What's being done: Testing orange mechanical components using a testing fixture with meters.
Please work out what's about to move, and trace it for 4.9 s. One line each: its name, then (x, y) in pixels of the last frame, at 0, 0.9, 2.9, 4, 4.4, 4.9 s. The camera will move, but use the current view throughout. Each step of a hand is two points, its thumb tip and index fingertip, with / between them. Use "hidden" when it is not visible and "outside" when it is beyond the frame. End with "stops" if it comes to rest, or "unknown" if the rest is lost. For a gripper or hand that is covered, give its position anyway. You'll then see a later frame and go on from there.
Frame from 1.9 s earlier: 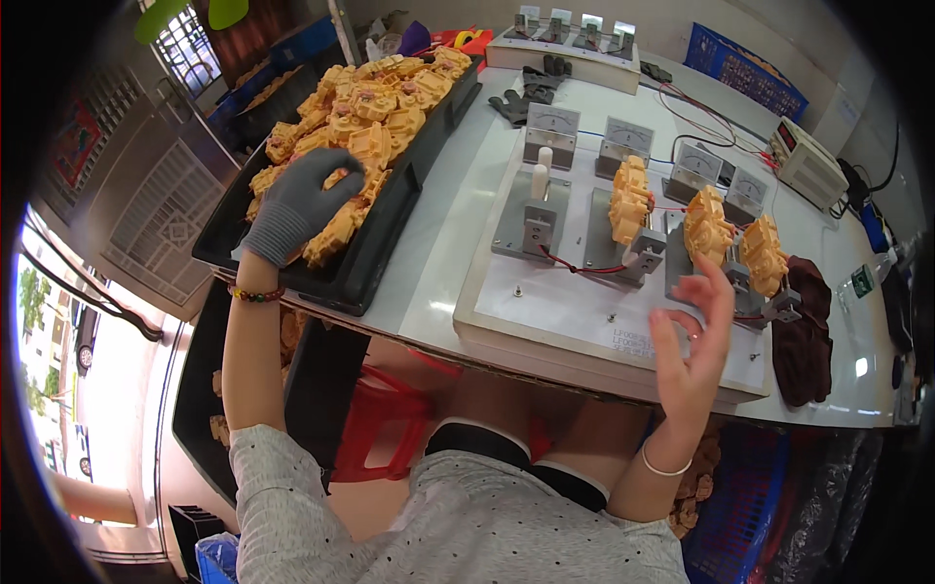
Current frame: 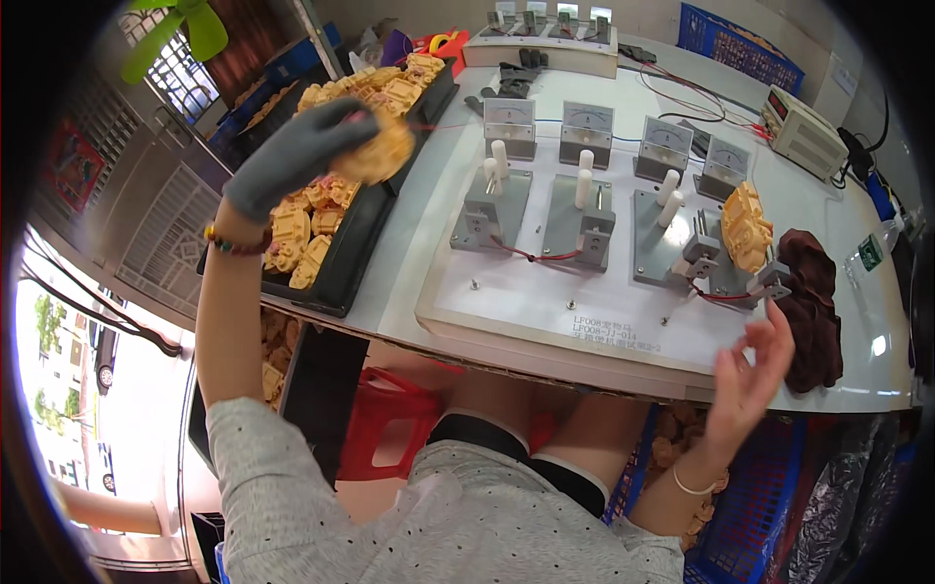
orange plastic gearbox: (747, 226) (737, 246) hidden hidden hidden hidden
orange plastic gearbox: hidden hidden hidden (199, 314) (480, 129) (495, 159)
left hand: (379, 127)/(382, 129) (741, 225)/(759, 226) (267, 234)/(266, 220) (182, 319)/(194, 282) (502, 112)/(488, 81) (518, 131)/(513, 129)
right hand: (728, 353)/(766, 306) (750, 324)/(770, 305) (792, 324)/(810, 290) (522, 319)/(532, 255) (479, 282)/(474, 224) (470, 287)/(471, 235)

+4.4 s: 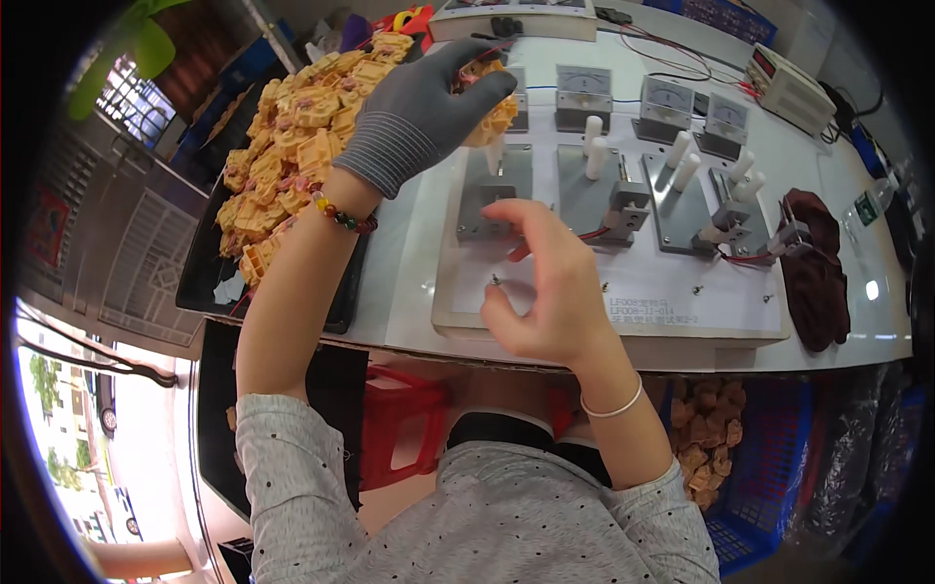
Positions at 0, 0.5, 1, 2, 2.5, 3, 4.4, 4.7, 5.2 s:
orange plastic gearbox: (489, 105) (511, 140) (510, 123) (536, 150) stops
orange plastic gearbox: hidden hidden hidden hidden hidden (217, 393) (592, 149) (606, 156) (606, 156)
left hand: (507, 85)/(483, 52) (529, 106)/(516, 103) (493, 77)/(498, 75) (309, 403)/(312, 404) (306, 397)/(308, 396) (237, 386)/(224, 376) (632, 155)/(611, 124) (374, 526)/(419, 499) (323, 424)/(321, 431)
right hand: (503, 279)/(492, 215) (494, 287)/(490, 229) (493, 288)/(493, 226) (614, 305)/(627, 245) (614, 302)/(625, 245) (608, 300)/(619, 243) (600, 294)/(607, 231) (704, 271)/(744, 225) (707, 291)/(731, 251)

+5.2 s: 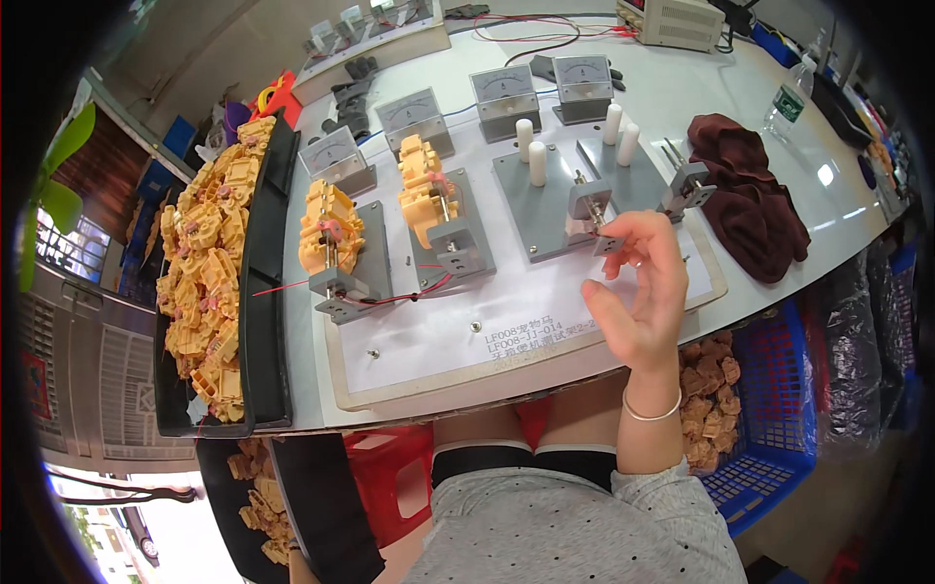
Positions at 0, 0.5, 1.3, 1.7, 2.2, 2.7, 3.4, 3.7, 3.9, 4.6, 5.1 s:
orange plastic gearbox: hidden hidden (299, 555) (461, 138) (523, 144) (536, 132) (540, 151) stops
orange plastic gearbox: hidden hidden hidden hidden hidden hidden hidden hidden hidden (237, 483) (503, 103)
left hand: (326, 503)/(328, 509) (317, 475)/(318, 480) (280, 529)/(306, 506) (471, 104)/(469, 93) (516, 131)/(531, 112) (544, 180)/(514, 107) (407, 507)/(436, 416) (245, 496)/(266, 491) (313, 512)/(321, 513) (221, 513)/(226, 477) (483, 34)/(496, 41)
right hand: (594, 287)/(606, 234) (595, 294)/(604, 238) (583, 297)/(589, 231) (586, 291)/(587, 225) (588, 292)/(588, 228) (599, 285)/(600, 229) (659, 260)/(691, 193) (715, 195)/(724, 160) (725, 182)/(727, 158) (730, 201)/(731, 174) (674, 219)/(694, 188)

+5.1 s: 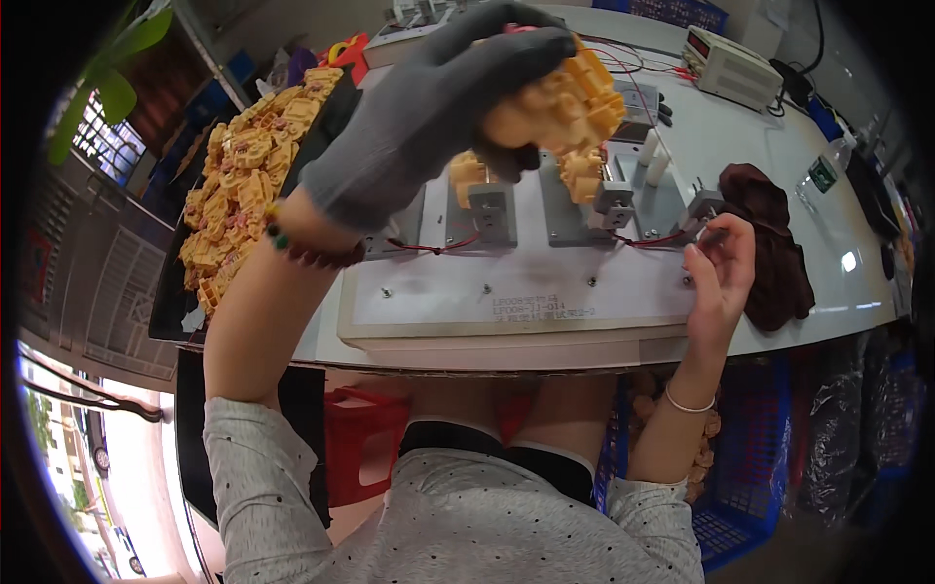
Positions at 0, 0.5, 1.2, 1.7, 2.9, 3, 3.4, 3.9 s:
orange plastic gearbox: (561, 99) (684, 168) (676, 159) (670, 153) stops
left hand: (558, 43)/(567, 53) (708, 161)/(673, 132) (688, 181)/(706, 143) (374, 268)/(375, 255) (486, 284)/(469, 289) (491, 287)/(473, 296) (487, 287)/(472, 296) (477, 283)/(464, 285)
right hand: (688, 247)/(711, 223) (681, 256)/(703, 231) (683, 243)/(707, 219) (670, 266)/(678, 271) (583, 280)/(601, 282) (584, 283)/(602, 285) (592, 284)/(601, 283) (603, 279)/(616, 261)

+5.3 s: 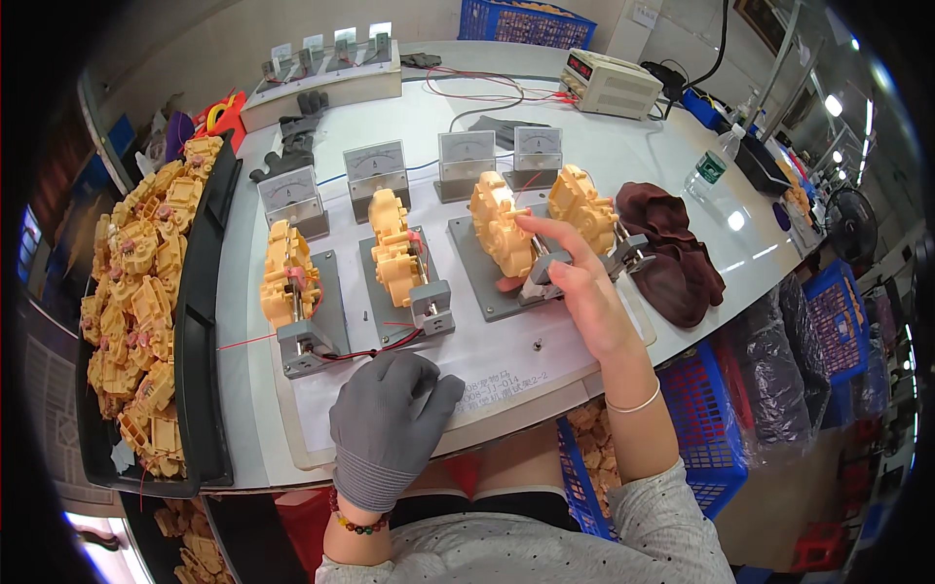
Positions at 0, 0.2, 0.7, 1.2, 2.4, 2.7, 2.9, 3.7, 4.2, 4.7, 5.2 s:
left hand: (446, 384)/(427, 384) (447, 384)/(429, 386) (449, 385)/(428, 386) (453, 385)/(431, 385) (455, 388)/(431, 383) (456, 385)/(434, 380) (451, 389)/(431, 382) (340, 411)/(327, 403) (336, 407)/(323, 399) (412, 384)/(399, 368) (443, 379)/(429, 373)
right hand: (553, 269)/(518, 222) (557, 277)/(521, 225) (556, 279)/(523, 218) (571, 316)/(603, 235) (517, 283)/(520, 219) (551, 283)/(560, 204) (639, 295)/(651, 236) (633, 312)/(631, 302) (627, 317)/(625, 305) (596, 318)/(607, 299) (540, 349)/(544, 334)

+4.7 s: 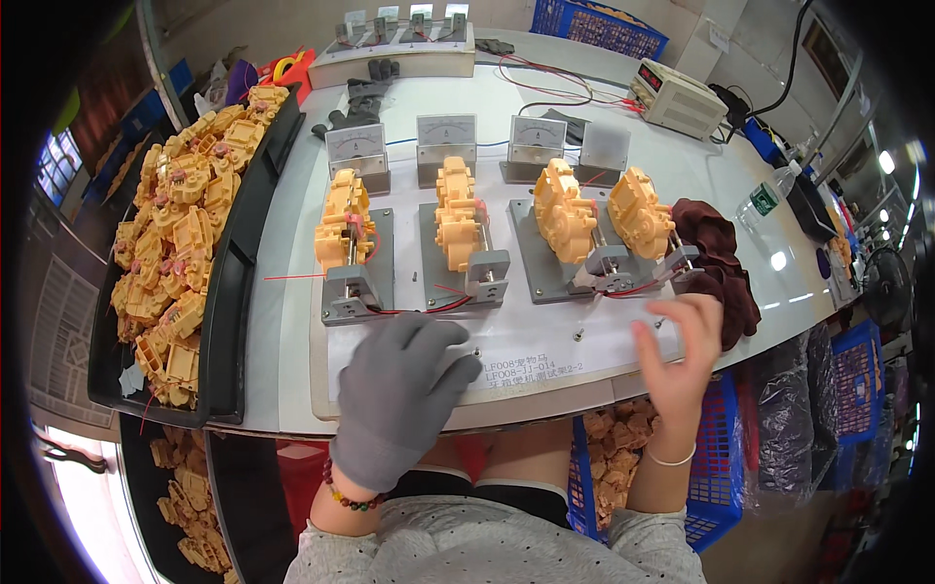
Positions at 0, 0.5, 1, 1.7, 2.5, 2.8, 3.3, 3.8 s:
left hand: (450, 352)/(440, 333) (481, 353)/(468, 345) (413, 366)/(403, 364) (374, 362)/(361, 374) (416, 356)/(407, 350) (468, 357)/(461, 351) (474, 359)/(469, 349) (473, 361)/(469, 351)
right hand: (637, 322)/(651, 304) (579, 342)/(586, 328) (647, 335)/(654, 322) (656, 323)/(665, 325) (663, 326)/(664, 317) stops

